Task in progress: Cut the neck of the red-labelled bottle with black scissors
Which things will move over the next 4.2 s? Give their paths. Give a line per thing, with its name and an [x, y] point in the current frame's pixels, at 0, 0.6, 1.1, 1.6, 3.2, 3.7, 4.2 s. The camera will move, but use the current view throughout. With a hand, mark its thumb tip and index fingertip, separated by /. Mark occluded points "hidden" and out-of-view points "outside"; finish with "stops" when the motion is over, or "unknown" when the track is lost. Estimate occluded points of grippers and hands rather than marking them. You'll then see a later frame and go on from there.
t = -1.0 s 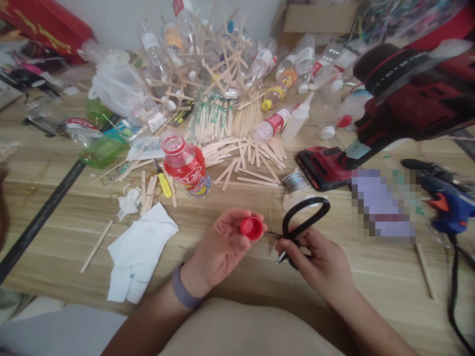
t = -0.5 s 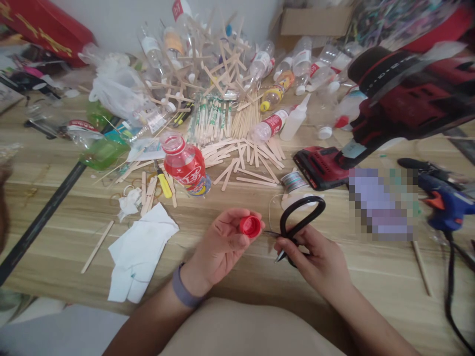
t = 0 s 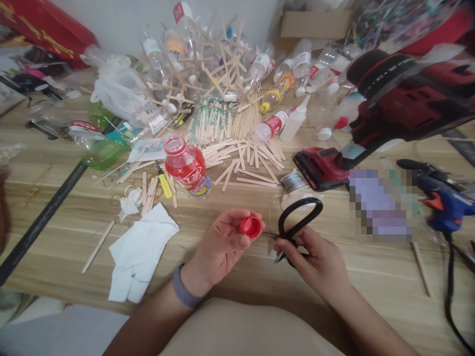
red bottle cap: [251, 227] [250, 231] [246, 235] [244, 232] hidden [235, 234] [235, 234]
black scissors: [286, 233] [298, 230] [266, 225] [261, 224] [238, 232] [246, 219] [236, 228]
left hand: [251, 241]/[247, 216] [253, 238]/[258, 219] [242, 242]/[245, 241] [253, 258]/[252, 254] [253, 281]/[247, 285] [255, 294]/[247, 295] [258, 303]/[251, 300]
right hand: [280, 238]/[282, 241] [289, 231]/[292, 237] [268, 232]/[281, 235] [278, 230]/[277, 231] [260, 234]/[256, 239] [264, 230]/[259, 230] [259, 232]/[254, 236]

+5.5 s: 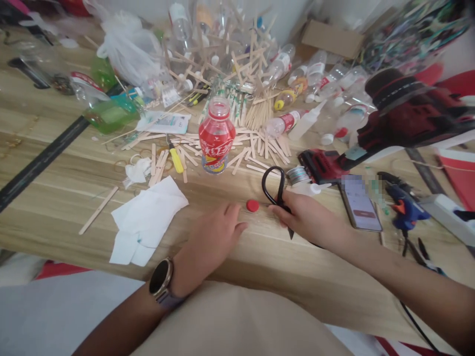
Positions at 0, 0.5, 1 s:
black scissors: [278, 201] [267, 202] [263, 200]
right hand: [273, 206]/[277, 213] [269, 206]/[273, 207] [268, 205]/[270, 206]

